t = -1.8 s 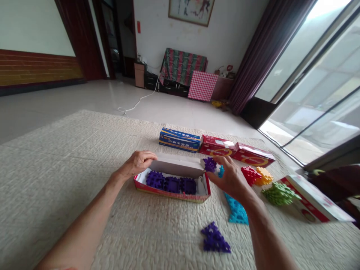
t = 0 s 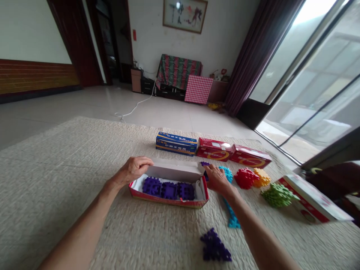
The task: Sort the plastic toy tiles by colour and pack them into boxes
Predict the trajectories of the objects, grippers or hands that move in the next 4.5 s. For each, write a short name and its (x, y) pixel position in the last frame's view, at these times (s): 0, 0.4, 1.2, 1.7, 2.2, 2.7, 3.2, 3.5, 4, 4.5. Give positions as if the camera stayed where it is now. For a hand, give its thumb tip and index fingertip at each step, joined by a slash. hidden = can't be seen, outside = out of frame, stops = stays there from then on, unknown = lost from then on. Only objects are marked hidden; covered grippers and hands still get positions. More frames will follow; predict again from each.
purple openwork square tile: hidden (207, 175) (184, 172) (155, 184) (152, 185) stops
purple openwork square tile: hidden hidden hidden hidden hidden hidden hidden (205, 165) (188, 173) (171, 187)
right hand: (202, 178)/(203, 170) (202, 178)/(204, 175) (184, 179)/(180, 164) (160, 182)/(155, 170) (214, 169)/(210, 164) (208, 171)/(204, 166) unknown

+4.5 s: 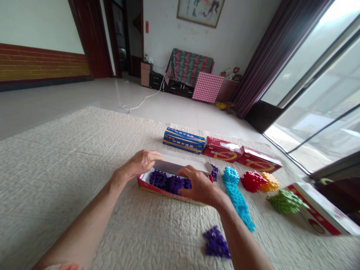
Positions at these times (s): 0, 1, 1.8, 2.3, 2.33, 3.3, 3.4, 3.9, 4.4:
purple openwork square tile: hidden (212, 168) (213, 165) (197, 182) (196, 183) (194, 187) stops
solid purple square tile: hidden hidden hidden hidden hidden (212, 172) (213, 172) (217, 172) (183, 183)
right hand: (182, 188)/(177, 178) (214, 172)/(212, 168) (214, 169)/(214, 168) (203, 192)/(197, 182) (203, 192)/(196, 182) (216, 176)/(211, 171) (217, 176)/(212, 170) (220, 180)/(218, 172) (186, 189)/(182, 179)

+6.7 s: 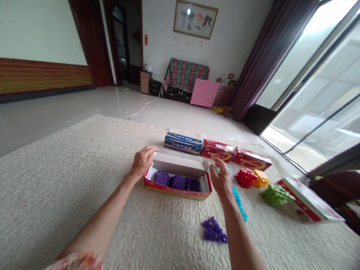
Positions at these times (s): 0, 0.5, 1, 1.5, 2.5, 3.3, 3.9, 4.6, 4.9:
red and yellow-green cardboard box: (178, 179) (178, 178) (181, 180) (180, 183) (180, 184) (179, 184) (181, 185) (159, 169) (145, 154)
left hand: (151, 153)/(159, 151) (150, 155)/(153, 152) (152, 156)/(152, 150) (153, 164)/(153, 159) (150, 175)/(152, 168) (150, 173)/(151, 172) (151, 176)/(155, 172) (148, 172)/(156, 164) (146, 162)/(152, 152)
right hand: (212, 165)/(211, 159) (213, 166)/(207, 164) (216, 167)/(208, 164) (212, 174)/(207, 170) (207, 186)/(205, 177) (206, 188)/(202, 184) (208, 190)/(209, 184) (183, 183)/(184, 174) (166, 172)/(166, 159)

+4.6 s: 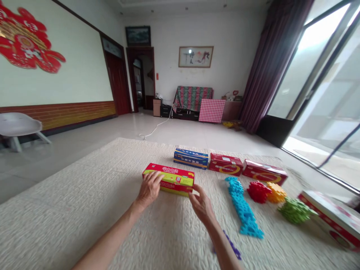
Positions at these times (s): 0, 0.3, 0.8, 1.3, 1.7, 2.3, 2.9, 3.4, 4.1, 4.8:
red and yellow-green cardboard box: (169, 179) (157, 167) (153, 153) stops
blue cardboard box: (191, 157) (191, 157) (191, 157) (192, 157) (193, 161) (199, 194) (200, 195) (200, 195) (201, 190) (202, 186)
left hand: (160, 183)/(166, 176) (158, 175)/(162, 166) (155, 159)/(158, 153) (181, 158)/(185, 154) (186, 161)/(187, 162) (192, 196)/(194, 199) (186, 191)/(193, 182) (186, 191)/(194, 181) (192, 175)/(190, 172) (190, 175)/(192, 172)
right hand: (190, 192)/(191, 185) (175, 184)/(175, 172) (178, 184)/(174, 180) (200, 165)/(196, 158) (200, 166)/(199, 163) (215, 201)/(210, 193) (218, 200)/(210, 188) (217, 192)/(213, 189) (231, 185)/(228, 181) (217, 179)/(216, 179)

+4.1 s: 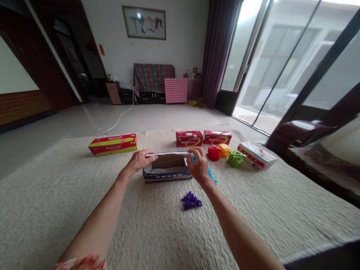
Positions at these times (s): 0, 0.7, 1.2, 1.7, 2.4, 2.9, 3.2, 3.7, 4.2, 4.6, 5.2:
red and yellow-green cardboard box: (114, 145) (114, 145) (114, 145) (115, 144) (116, 161) (121, 172) (139, 174) (146, 174) (147, 174) (146, 174) (143, 168)
blue cardboard box: (168, 168) (169, 165) (168, 160) (169, 159) (166, 160) (166, 154) (163, 152) (178, 152) stops
left hand: (158, 157)/(156, 155) (157, 158)/(159, 155) (153, 153)/(155, 154) (122, 145)/(125, 144) (121, 166)/(125, 166) (128, 177)/(132, 178) (148, 180)/(151, 181) (133, 176)/(136, 165) (133, 178)/(137, 165) (133, 171)/(136, 163) (128, 151)/(124, 146)
right hand: (190, 156)/(188, 153) (180, 154)/(180, 155) (179, 154)/(180, 155) (178, 155)/(179, 157) (174, 164)/(175, 156) (175, 154)/(173, 150) (170, 154)/(168, 151) (160, 177)/(156, 164) (161, 176)/(156, 163) (161, 166)/(158, 163) (180, 155)/(178, 155)

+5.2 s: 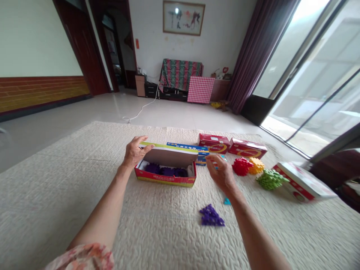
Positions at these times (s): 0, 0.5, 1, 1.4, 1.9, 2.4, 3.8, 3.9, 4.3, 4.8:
purple triangular tile: hidden hidden (209, 215) (205, 213) (196, 202) (196, 185) (180, 172) stops
purple triangular tile: hidden hidden hidden hidden hidden (191, 203) (193, 205) (192, 205) (185, 190) (171, 171)
right hand: (208, 160)/(204, 159) (207, 186)/(202, 183) (215, 222)/(206, 209) (209, 218)/(203, 214) (198, 208)/(194, 197) (198, 190)/(193, 182) (198, 209)/(194, 205) (198, 208)/(194, 206) (193, 188)/(190, 187) (171, 165)/(168, 169)

